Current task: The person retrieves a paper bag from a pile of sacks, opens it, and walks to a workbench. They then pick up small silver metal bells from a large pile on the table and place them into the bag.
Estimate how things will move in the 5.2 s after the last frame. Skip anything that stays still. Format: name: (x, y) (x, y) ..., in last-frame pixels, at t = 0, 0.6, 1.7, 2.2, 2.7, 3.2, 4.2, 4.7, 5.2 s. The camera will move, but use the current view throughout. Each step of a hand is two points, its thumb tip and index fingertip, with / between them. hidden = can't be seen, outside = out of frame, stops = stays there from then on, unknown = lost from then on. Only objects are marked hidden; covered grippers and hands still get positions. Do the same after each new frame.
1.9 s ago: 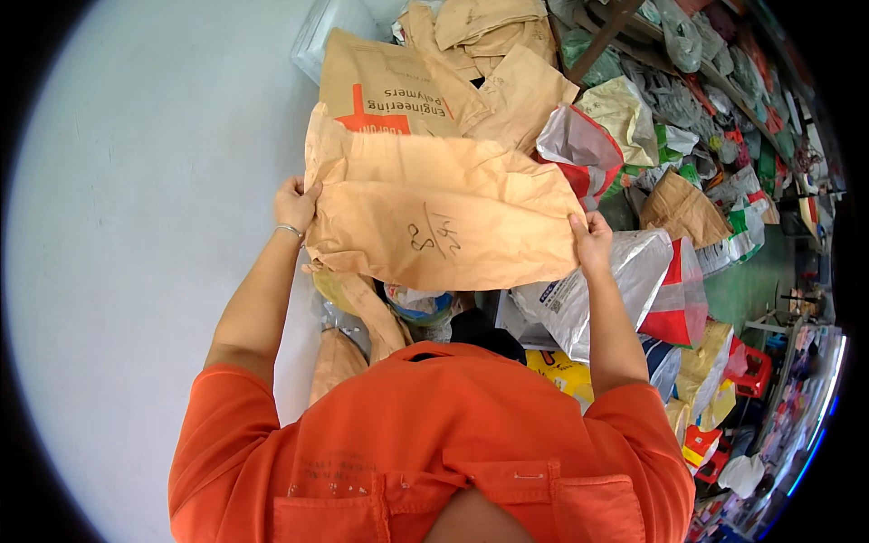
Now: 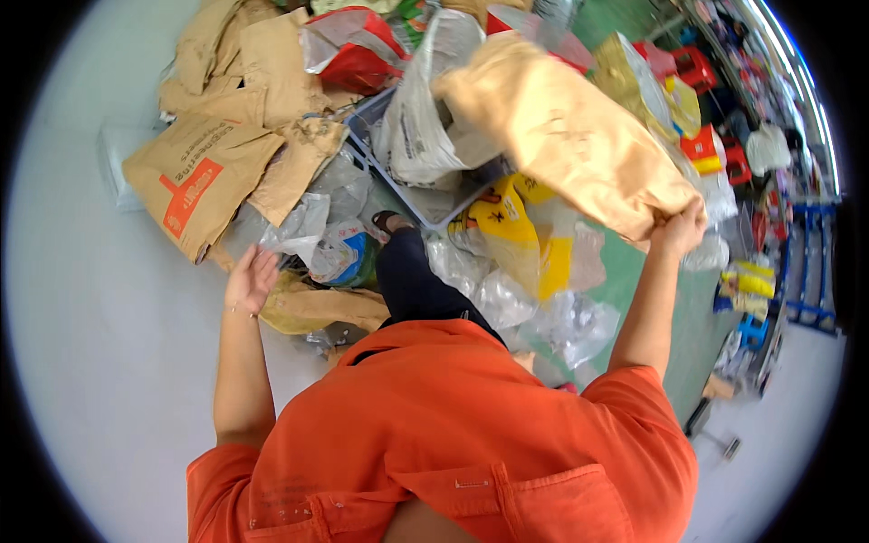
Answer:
brown paper bag with white lining: (570, 136) (609, 394) (589, 408) (630, 404) (621, 424) (661, 416) (690, 386) (708, 385) (725, 390)
left hand: (251, 247)/(260, 247) (249, 309)/(253, 311) (380, 275)/(378, 275) (423, 309)/(421, 314) (582, 292)/(573, 283) (646, 446)/(664, 418) (711, 345)/(708, 347) (720, 393)/(720, 391) (726, 343)/(725, 345)
right hand: (699, 198)/(694, 197) (622, 370)/(617, 371) (614, 441)/(612, 438) (632, 448)/(628, 448) (617, 466)/(614, 465) (661, 434)/(658, 431) (662, 427)/(665, 425) (699, 405)/(699, 405) (731, 405)/(730, 403)

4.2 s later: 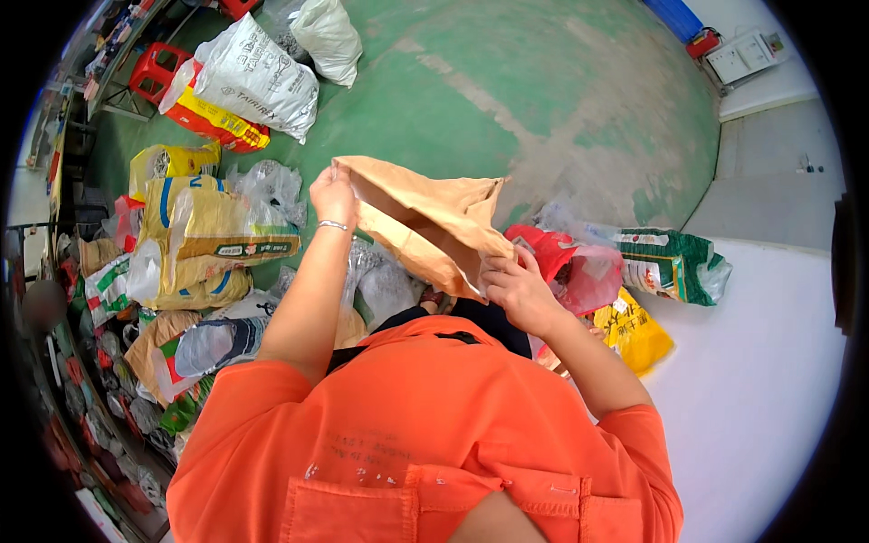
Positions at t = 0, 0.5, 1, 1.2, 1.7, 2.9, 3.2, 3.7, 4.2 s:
brown paper bag with white lining: (424, 224) (459, 104) (502, 11) outside outside outside outside outside outside
left hand: (347, 159)/(355, 161) (478, 70)/(475, 66) (401, 26)/(408, 23) outside outside outside outside outside outside
right hand: (498, 301)/(497, 294) (522, 100)/(525, 90) outside outside outside outside outside outside outside

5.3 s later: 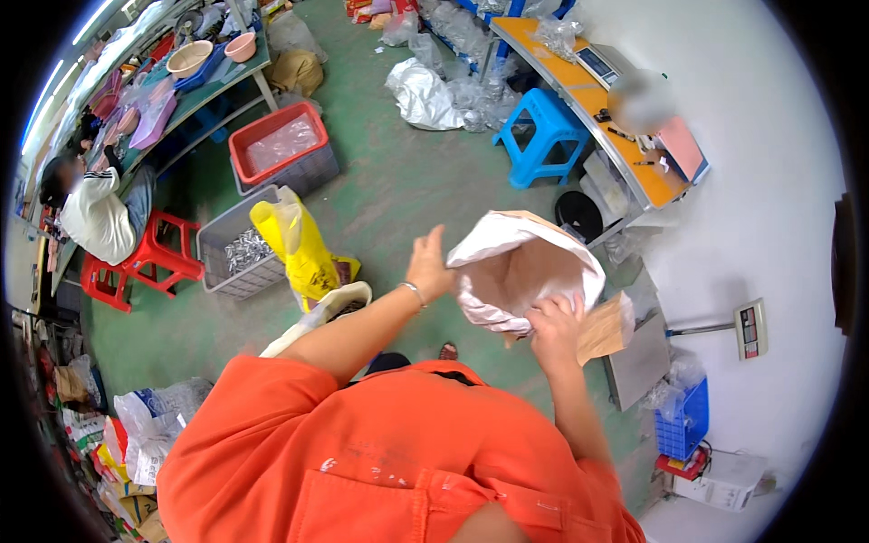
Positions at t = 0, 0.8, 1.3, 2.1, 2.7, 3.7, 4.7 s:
brown paper bag with white lining: (524, 271) (413, 100) (410, 50) outside outside outside outside
left hand: (457, 271)/(439, 225) (390, 84)/(386, 73) (367, 41)/(364, 40) (347, 14)/(341, 13) outside outside outside
right hand: (538, 321)/(531, 316) (466, 159)/(447, 135) (453, 42)/(466, 38) outside (366, 6)/(365, 7) outside outside

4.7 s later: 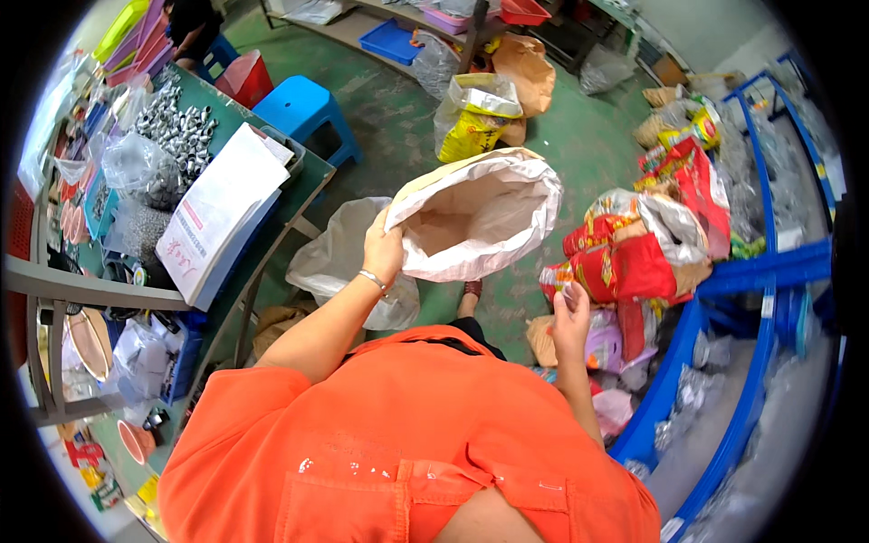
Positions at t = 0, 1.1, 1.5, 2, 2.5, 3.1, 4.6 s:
brown paper bag with white lining: (478, 214) (413, 46) (328, 24) (265, 7) (239, 34) (227, 55) (237, 81)
left hand: (401, 221)/(403, 203) (377, 71)/(360, 64) (321, 44)/(292, 50) (257, 85)/(235, 102) (254, 124)/(227, 140) unknown
right hand: (557, 296)/(573, 282) (457, 46)/(453, 37) (371, 14)/(363, 6) outside (253, 9)/(247, 11) (234, 30)/(231, 36) (222, 80)/(221, 82)

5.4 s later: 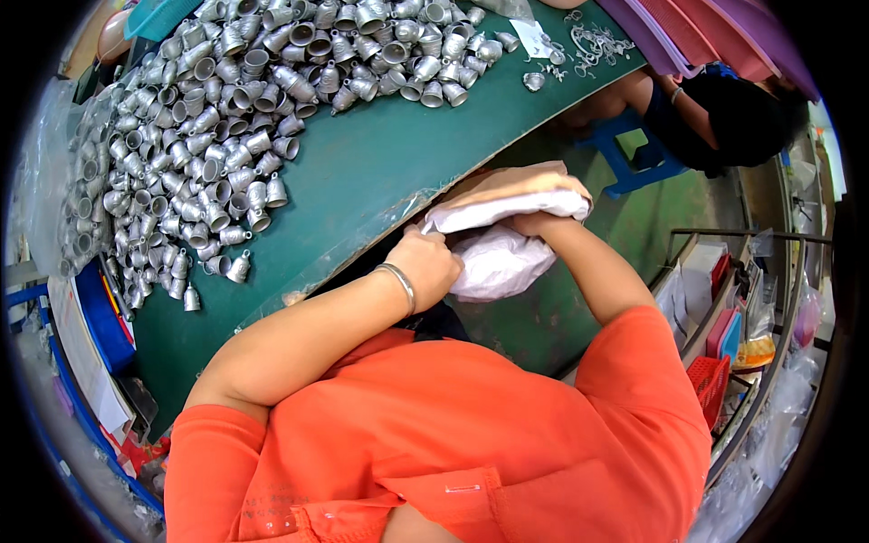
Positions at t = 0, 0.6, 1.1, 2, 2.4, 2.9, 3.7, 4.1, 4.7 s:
brown paper bag with white lining: (505, 228) (484, 239) (487, 248) (470, 241) (469, 244) (466, 249) (473, 244) (476, 244) (465, 250)
small silver metal bell: (455, 94) (455, 94) (464, 100) (420, 143) (411, 157) (386, 181) (389, 180) (407, 172) (444, 199)
left hand: (439, 277)/(436, 273) (417, 249)/(422, 237) (432, 292)/(435, 266) (404, 301)/(405, 284) (401, 305)/(406, 283) (401, 306)/(406, 287) (399, 306)/(403, 288) (400, 309)/(404, 288) (395, 301)/(397, 291)
right hand: (496, 222)/(501, 197) (477, 252)/(468, 244) (466, 109)/(480, 91) (414, 155)/(419, 98) (406, 170)/(405, 122) (363, 202)/(385, 119) (384, 176)/(359, 161) (395, 166)/(363, 152) (418, 229)/(411, 181)

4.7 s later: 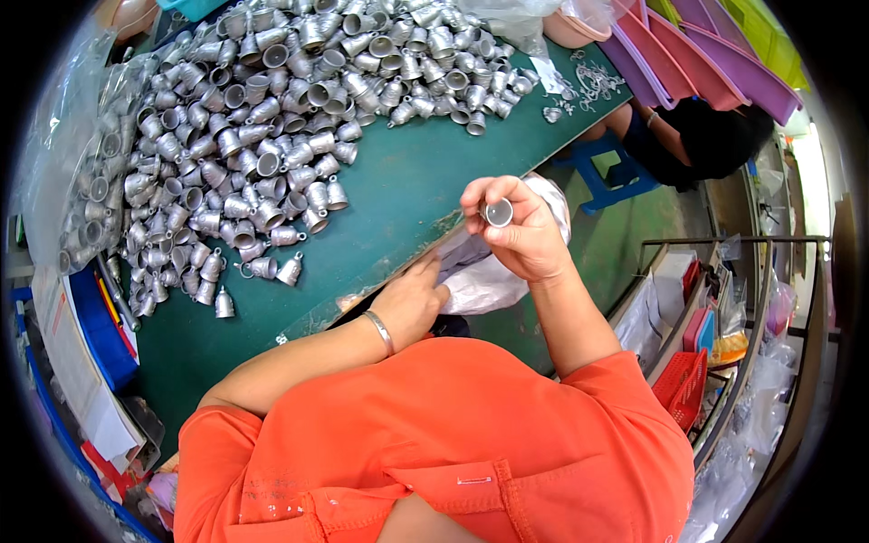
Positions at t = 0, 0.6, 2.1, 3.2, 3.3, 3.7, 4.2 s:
brown paper bag with white lining: (496, 258) (501, 256) (510, 244) stops
small silver metal bell: (335, 194) (335, 194) (383, 213) hidden hidden (381, 183) hidden
small silver metal bell: (326, 167) (326, 167) (326, 167) (321, 196) (331, 195) (357, 201) (372, 196)
left hand: (431, 306)/(432, 296) (430, 324)/(437, 301) (438, 309)/(441, 295) (441, 307)/(443, 293) stops
right hand: (491, 234)/(485, 194) (531, 274)/(530, 270) (388, 234)/(381, 194) (347, 214)/(331, 197) (347, 212)/(335, 192) (366, 220)/(354, 184) (390, 188)/(355, 178)

